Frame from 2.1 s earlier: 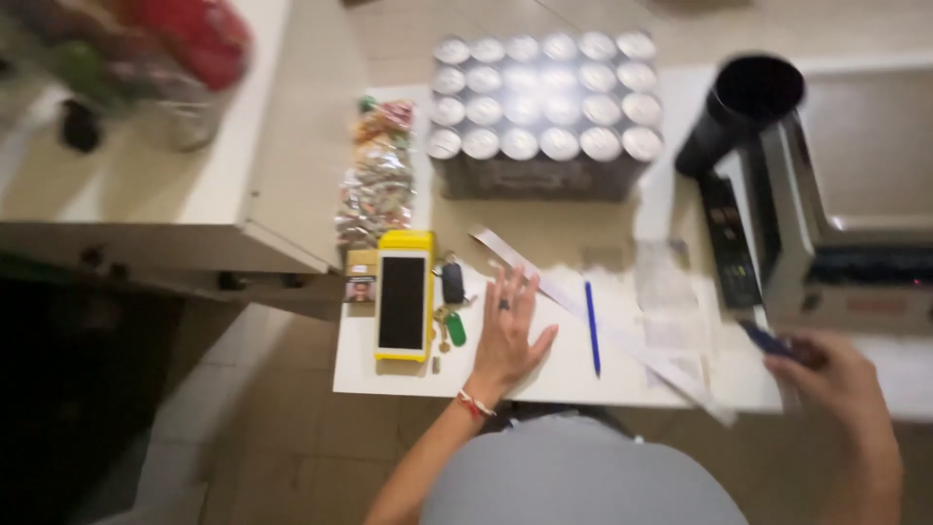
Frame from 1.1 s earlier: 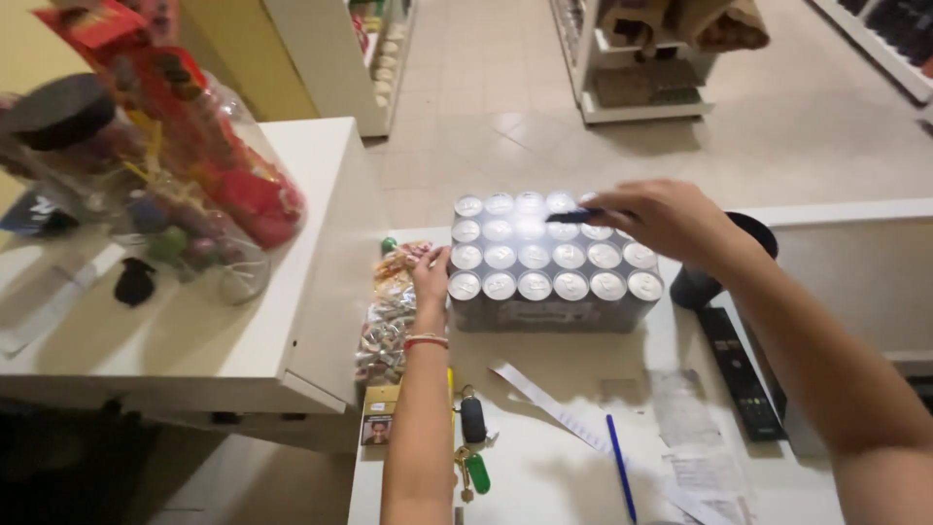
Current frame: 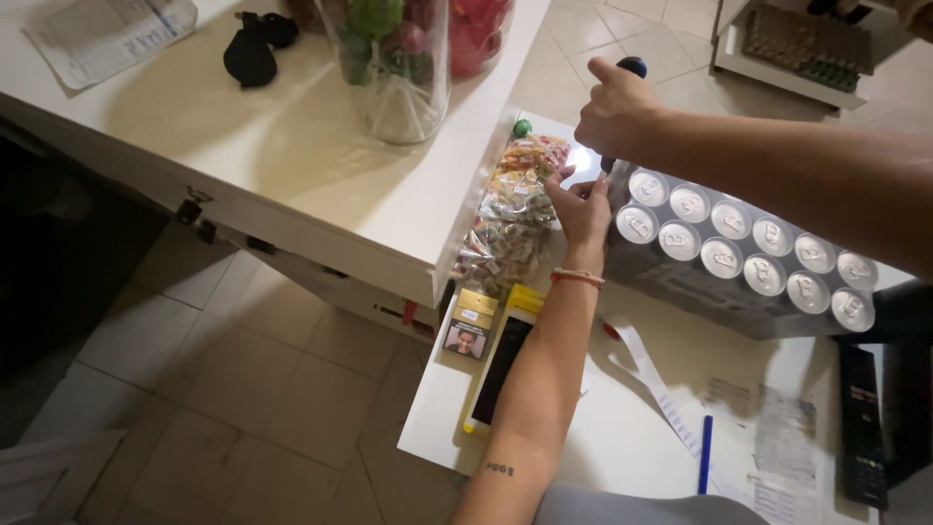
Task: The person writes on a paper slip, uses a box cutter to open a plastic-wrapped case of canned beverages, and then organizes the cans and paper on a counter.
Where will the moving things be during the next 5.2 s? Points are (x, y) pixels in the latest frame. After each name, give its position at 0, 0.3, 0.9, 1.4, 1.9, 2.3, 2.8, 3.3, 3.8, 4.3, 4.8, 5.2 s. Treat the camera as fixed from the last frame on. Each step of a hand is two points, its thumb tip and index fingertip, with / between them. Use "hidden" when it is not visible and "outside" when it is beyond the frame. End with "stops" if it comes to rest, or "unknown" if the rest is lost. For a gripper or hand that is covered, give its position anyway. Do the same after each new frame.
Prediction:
blue box cutter: (618, 117) (613, 119) (625, 121) (660, 117) (711, 136) (715, 148) (734, 157) (736, 158) (756, 165) (823, 147) (844, 202) (793, 183)
left hand: (602, 180)/(573, 171) (603, 179)/(573, 174) (602, 182)/(574, 176) (599, 186)/(576, 176) (627, 173)/(627, 176) (624, 173)/(629, 173) (625, 172)/(632, 178) (626, 173)/(631, 178) (624, 174)/(630, 177) (670, 174)/(662, 168) (678, 176)/(673, 175) (695, 171)/(675, 182)
right hand: (626, 150)/(624, 144) (624, 157)/(613, 149) (642, 153)/(629, 144) (661, 137)/(663, 153) (701, 150)/(701, 147) (707, 158)/(701, 153) (744, 164)/(724, 153) (747, 154)/(722, 156) (761, 171)/(733, 158) (843, 158)/(816, 131) (845, 212)/(833, 178) (794, 189)/(770, 166)

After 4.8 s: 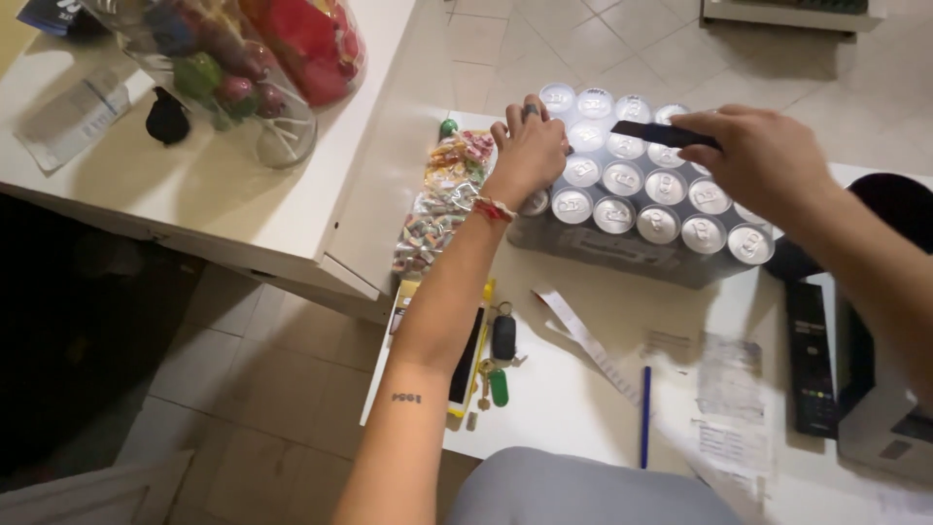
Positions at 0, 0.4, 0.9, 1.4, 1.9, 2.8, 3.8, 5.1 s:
blue box cutter: (682, 139) (643, 129) (655, 125) (630, 122) (648, 125) (742, 145) (825, 159) (834, 151)
plastic-wrapped case of cans: (644, 190) (644, 193) (641, 188) (648, 190) (646, 192) (653, 189) (654, 188) (671, 186)
left hand: (557, 142)/(560, 142) (566, 135)/(558, 148) (552, 146)/(552, 155) (562, 104)/(570, 166) (573, 138)/(559, 168) (657, 171)/(641, 189) (720, 183)/(689, 195) (805, 282)/(764, 210)
right hand: (681, 148)/(672, 119) (646, 135)/(623, 118) (663, 132)/(642, 110) (635, 126)/(610, 115) (653, 130)/(625, 128) (770, 146)/(724, 137) (834, 177)/(793, 149) (807, 213)/(817, 191)

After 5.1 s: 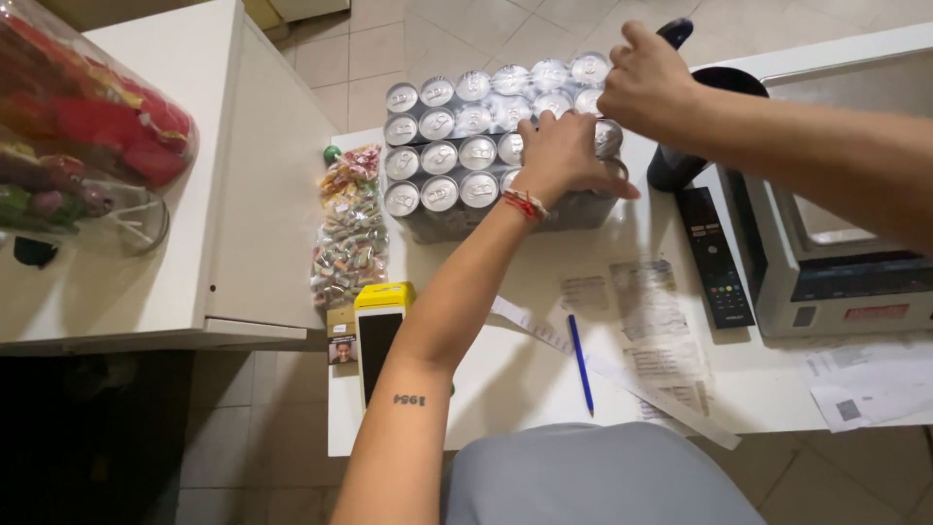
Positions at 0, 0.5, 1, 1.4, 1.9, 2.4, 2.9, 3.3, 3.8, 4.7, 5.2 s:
blue box cutter: (644, 66) (738, 47) (789, 387) (824, 382) stops
left hand: (640, 197)/(593, 141) (622, 193)/(597, 159) (612, 184)/(608, 163) (533, 175)/(494, 161) (413, 159)/(411, 131) (402, 159)/(388, 146) (448, 180)/(426, 143) (601, 187)/(597, 141) (628, 200)/(594, 165) (619, 185)/(611, 178) (611, 219)/(607, 226)
right hand: (631, 132)/(634, 108) (759, 45)/(740, 17) (787, 403)/(786, 380) (673, 268)/(678, 252) (566, 195)/(567, 126) (559, 201)/(565, 156) (570, 188)/(580, 167) (601, 208)/(614, 147) (610, 210)/(625, 157) (585, 213)/(628, 186) (618, 204)/(621, 204)

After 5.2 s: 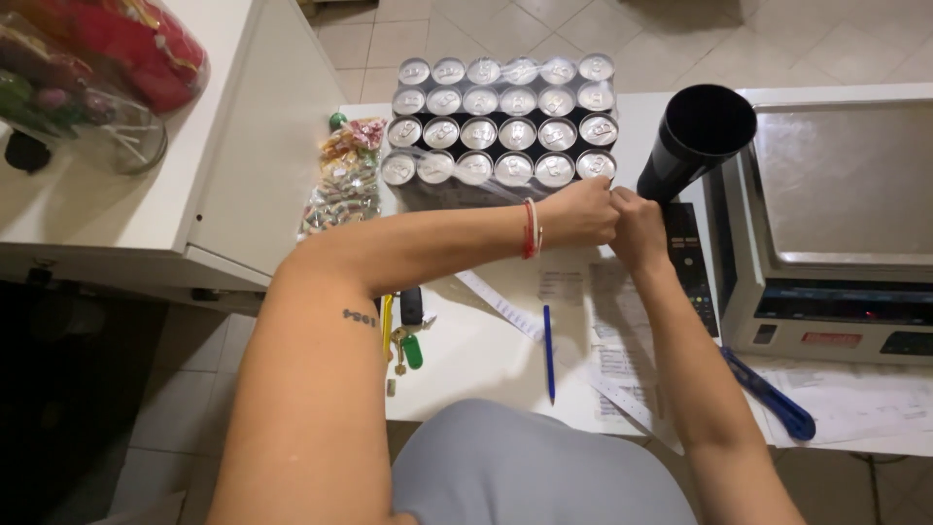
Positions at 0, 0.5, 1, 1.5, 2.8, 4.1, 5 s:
plastic-wrapped case of cans: (500, 134) (505, 141) (505, 135) (501, 134) (505, 154) stops
black beverage can: (595, 171) (595, 171) (606, 167) (663, 183) (580, 244) stops
black beverage can: (554, 174) (554, 174) (563, 177) (570, 174) (522, 237) stops
blue pen: (550, 353) (550, 353) (550, 353) (550, 353) (550, 353) (549, 363) (589, 326)
long white paper label strip: (554, 347) (554, 347) (554, 347) (554, 347) (554, 347) (534, 333) (553, 340)
left hand: (597, 222)/(593, 229) (572, 242)/(567, 245) (563, 185)/(563, 137) (583, 184)/(578, 113) (553, 236)/(523, 214) (520, 383)/(524, 349) (550, 365)/(534, 332)
right hand: (607, 212)/(609, 211) (603, 204)/(619, 176) (586, 184)/(620, 161) (659, 199)/(682, 147) (550, 267)/(596, 243) (536, 351)/(558, 366) (595, 325)/(597, 299)

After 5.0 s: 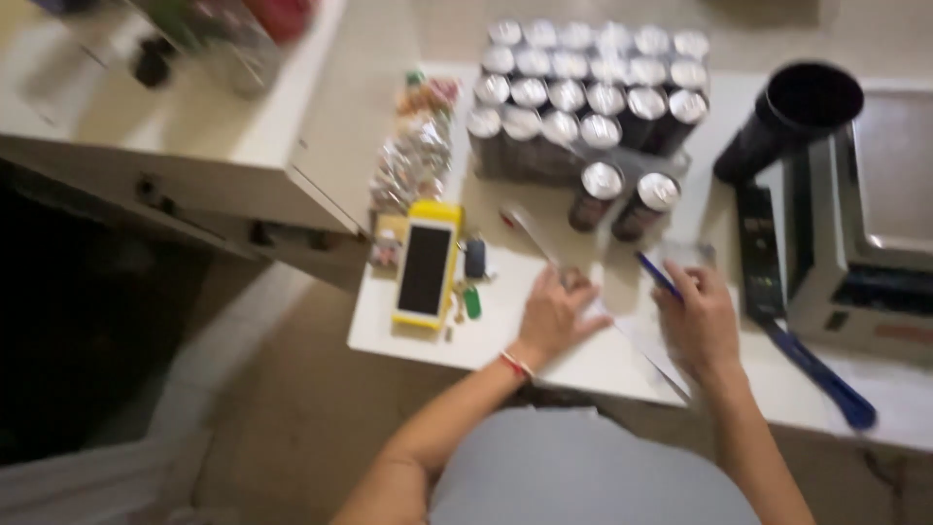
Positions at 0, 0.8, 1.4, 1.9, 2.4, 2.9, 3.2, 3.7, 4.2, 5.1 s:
blue pen: (663, 281) (704, 334) stops
long white paper label strip: (602, 311) (619, 328) (623, 330) (625, 339) (624, 336) (619, 330) (619, 328) (617, 327) (603, 325) (603, 325)
left hand: (610, 323)/(596, 291) (627, 337)/(615, 319) (621, 320)/(618, 320) (634, 336)/(633, 341) (627, 332)/(624, 337) (622, 334)/(615, 326) (620, 334)/(617, 314) (618, 329)/(615, 311) (618, 312)/(622, 291) (653, 209)/(678, 183)
right hand: (658, 291)/(665, 264) (636, 345)/(633, 324) (639, 338)/(640, 325) (634, 324)/(630, 335) (627, 326)/(627, 333) (628, 326)/(630, 332) (625, 324)/(624, 328) (625, 323)/(625, 324) (637, 296)/(638, 296) (657, 258)/(662, 236)

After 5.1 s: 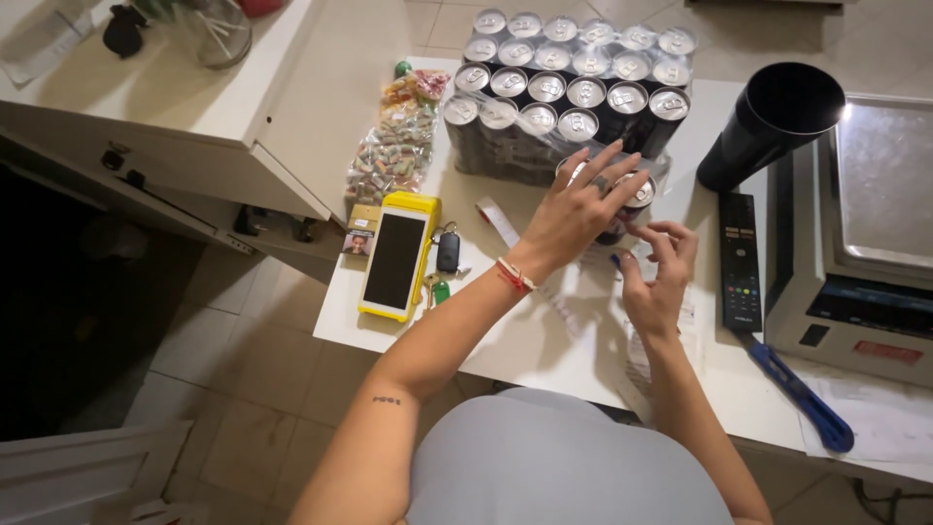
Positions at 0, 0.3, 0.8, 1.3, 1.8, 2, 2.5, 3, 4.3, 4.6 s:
long white paper label strip: (569, 316) (569, 316) (569, 316) (569, 316) (584, 331) (584, 334) (578, 337) (581, 341) (588, 341) (576, 323)
left hand: (625, 202)/(648, 173) (628, 210)/(643, 174) (638, 230)/(647, 170) (644, 224)/(655, 160) (588, 341)/(586, 318) (589, 341)/(578, 318) (582, 339)/(568, 320) (587, 346)/(572, 327) (587, 335)/(575, 334) (572, 312)/(566, 313)
right hand: (626, 251)/(631, 228) (625, 252)/(631, 227) (617, 222)/(658, 195) (621, 219)/(654, 191) (589, 342)/(598, 328) (587, 343)/(600, 330) (589, 351)/(599, 333) (589, 355)/(596, 338) (604, 320)/(594, 334) (584, 310)/(581, 316)

